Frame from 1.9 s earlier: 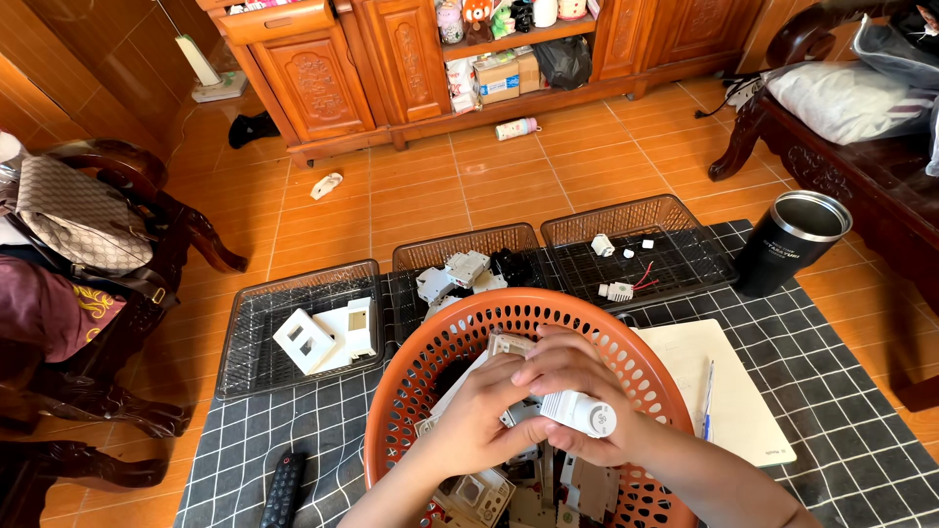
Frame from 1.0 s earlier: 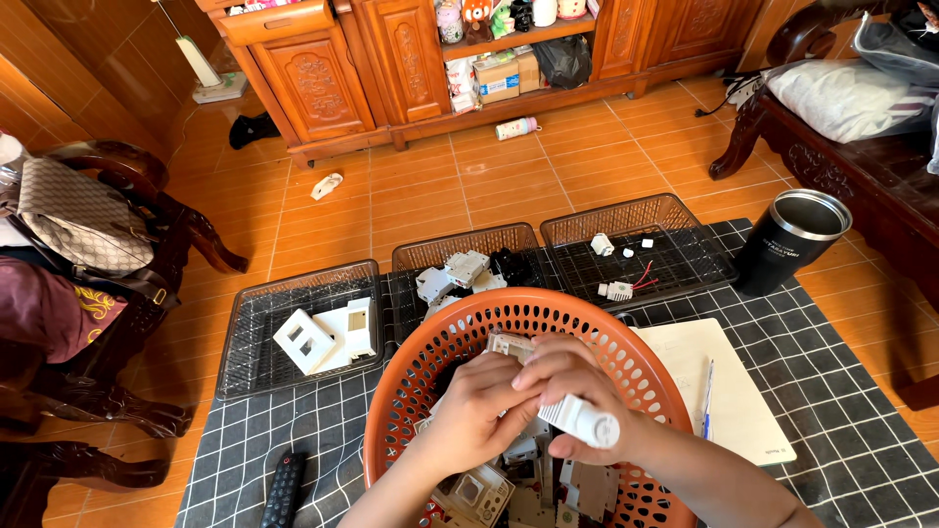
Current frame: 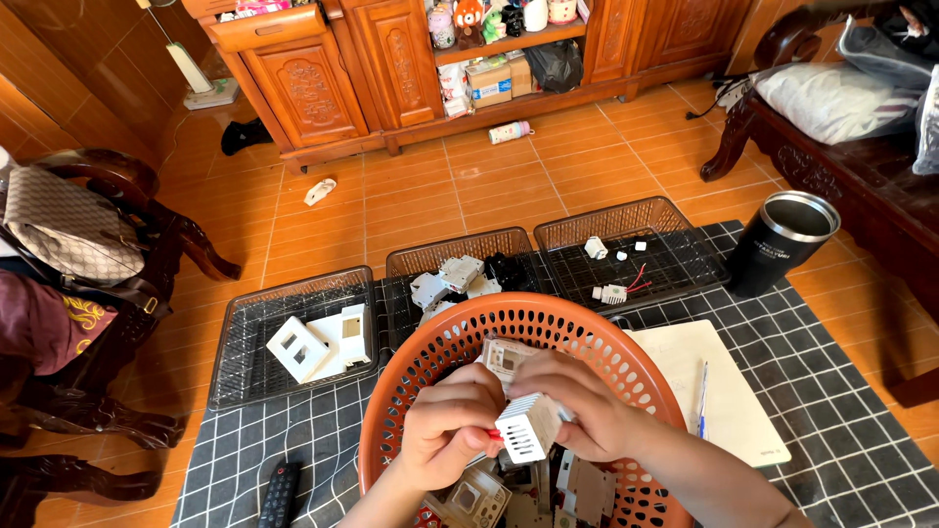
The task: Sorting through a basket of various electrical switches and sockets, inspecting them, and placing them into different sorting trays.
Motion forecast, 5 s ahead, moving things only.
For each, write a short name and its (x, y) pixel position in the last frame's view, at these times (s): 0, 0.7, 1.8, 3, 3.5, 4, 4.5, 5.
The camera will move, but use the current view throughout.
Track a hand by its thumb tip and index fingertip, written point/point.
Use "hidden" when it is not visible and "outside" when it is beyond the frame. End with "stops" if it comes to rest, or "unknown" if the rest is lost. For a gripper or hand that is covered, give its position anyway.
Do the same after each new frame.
white dimmer switch with knob and red wires: (528, 427) (587, 431) (587, 413) (573, 416) (577, 420) (576, 418) (578, 421) (571, 410)
left hand: (483, 435)/(510, 436) (585, 437)/(570, 440) (572, 427)/(573, 383) (550, 425)/(562, 398) (552, 424)/(562, 400) (552, 418)/(561, 404) (557, 428)/(567, 402) (561, 434)/(554, 388)
right hand: (557, 437)/(515, 393) (601, 441)/(566, 402) (615, 437)/(564, 398) (605, 442)/(551, 395) (600, 450)/(551, 400) (589, 461)/(549, 404) (598, 455)/(548, 400) (591, 444)/(551, 391)

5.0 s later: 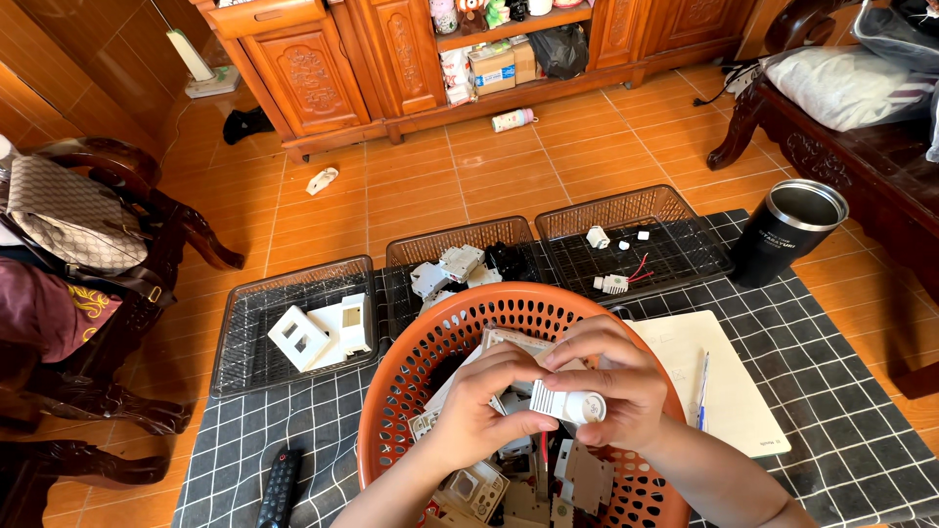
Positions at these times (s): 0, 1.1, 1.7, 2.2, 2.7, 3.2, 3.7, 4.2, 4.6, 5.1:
white dimmer switch with knob and red wires: (566, 403) (559, 404) (558, 414) (560, 407) (553, 407) (543, 394) (548, 400) (557, 408) (552, 420) (555, 403)
left hand: (556, 427)/(550, 381) (539, 411)/(541, 376) (536, 398)/(560, 381) (534, 412)/(556, 377) (537, 420)/(542, 381) (530, 399)/(513, 380) (532, 409)/(513, 392) (533, 405)/(539, 343) (528, 403)/(553, 344) (534, 407)/(546, 372)
right hand: (585, 439)/(546, 385) (580, 443)/(562, 385) (571, 442)/(547, 391) (563, 432)/(553, 389) (568, 444)/(550, 401) (570, 424)/(550, 377) (570, 433)/(554, 383) (575, 439)/(554, 396) (571, 444)/(544, 401) (572, 429)/(549, 384)

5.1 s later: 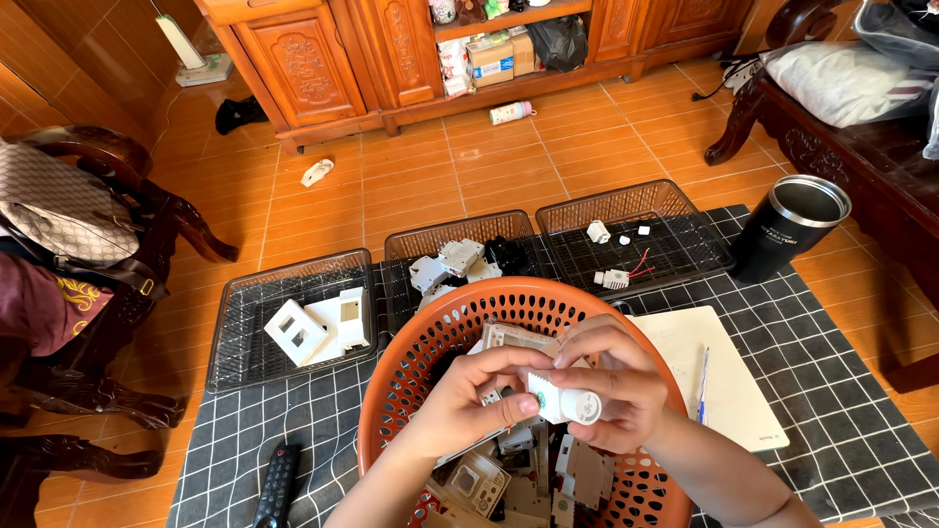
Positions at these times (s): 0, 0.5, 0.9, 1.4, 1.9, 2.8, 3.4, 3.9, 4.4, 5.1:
white dimmer switch with knob and red wires: (560, 400) (558, 387) (549, 384) (516, 410) (516, 419) (608, 193) (608, 243) (622, 256) stops
left hand: (536, 404)/(549, 368) (546, 402)/(537, 360) (534, 406)/(523, 360) (539, 421)/(534, 388) (540, 435)/(549, 400) (470, 320)/(463, 284) (487, 327)/(488, 302) (487, 322)/(490, 306) (485, 325)/(492, 315) (437, 308)/(433, 291)
right hand: (576, 427)/(552, 381) (570, 421)/(555, 363) (546, 407)/(533, 356) (527, 426)/(510, 381) (523, 424)/(531, 401) (599, 209)/(586, 192) (622, 251)/(607, 244) unknown

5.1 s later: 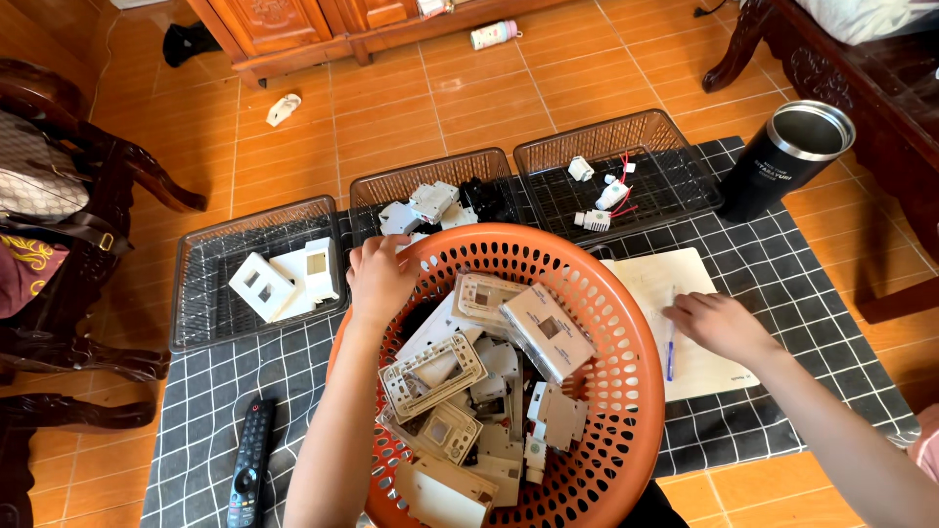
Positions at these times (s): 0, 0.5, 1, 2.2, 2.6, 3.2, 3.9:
blue ballpoint pen: (672, 336) (716, 318) (723, 322) (722, 344) (645, 389) stops
left hand: (412, 260)/(408, 241) (415, 269)/(397, 245) (416, 272)/(400, 250) (415, 273)/(400, 248) (418, 268)/(407, 241) (434, 275)/(415, 249) (433, 276)/(413, 249)
right hand: (678, 318)/(674, 312) (696, 307)/(702, 301) (695, 327)/(704, 325) (686, 355)/(689, 361) (682, 299)/(662, 287) (505, 404)/(510, 415) (492, 427)/(482, 421)

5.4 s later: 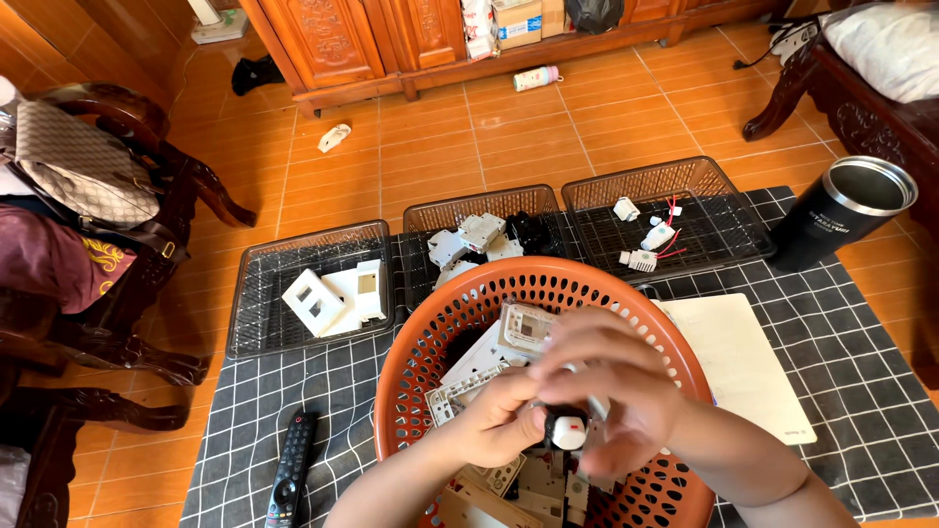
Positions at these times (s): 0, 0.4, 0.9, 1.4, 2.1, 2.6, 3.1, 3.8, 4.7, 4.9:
small black switch with white button: (565, 428) (579, 439) (564, 409) (566, 414) (561, 411) (560, 410) (556, 404) (557, 396) stops
left hand: (547, 421)/(576, 414) (554, 434)/(583, 405) (548, 417)/(574, 417) (555, 422)/(579, 424) (558, 410)/(572, 442) (551, 405)/(570, 373) (547, 400)/(561, 391) (546, 403)/(566, 428) (542, 391)/(559, 399) (542, 389)/(557, 393)
right hand: (582, 474)/(539, 398) (585, 462)/(518, 440) (587, 420)/(542, 436) (575, 446)/(542, 439) (562, 445)/(534, 432) (552, 444)/(532, 430) (545, 434)/(526, 421) (535, 425)/(528, 421) (534, 421)/(532, 413) (532, 421)/(531, 413)

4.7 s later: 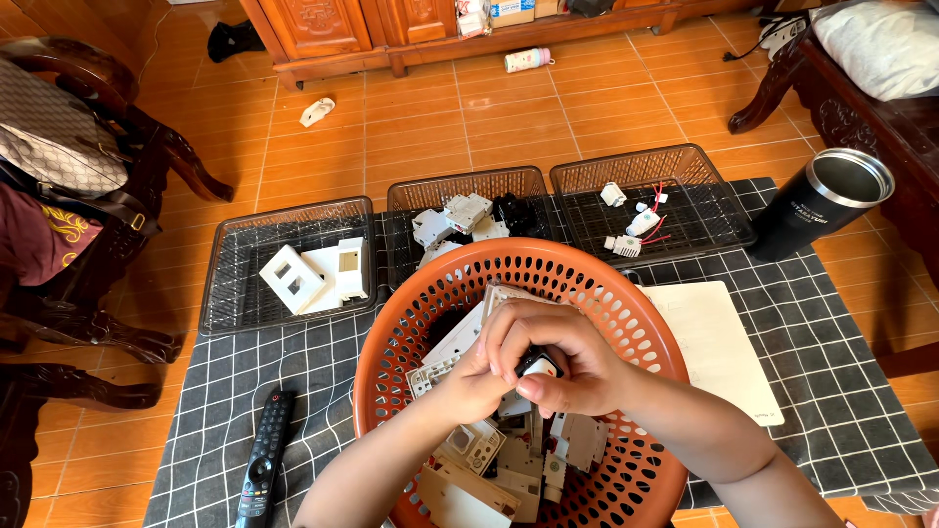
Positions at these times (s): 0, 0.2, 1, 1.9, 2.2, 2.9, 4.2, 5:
small black switch with white button: (538, 364) (537, 363) (532, 351) (530, 352) (529, 352) (532, 350) (525, 332) (514, 293)
left hand: (523, 365)/(540, 374) (523, 364)/(538, 369) (522, 357)/(532, 363) (520, 355)/(542, 354) (526, 358)/(553, 353) (508, 345)/(535, 351) (507, 322)/(517, 343) (504, 287)/(519, 319)
right hand: (515, 390)/(514, 384) (514, 391)/(512, 384) (518, 377)/(503, 369) (519, 382)/(500, 365) (519, 382)/(503, 364) (510, 379)/(502, 366) (527, 328)/(498, 341) (517, 285)/(490, 303)

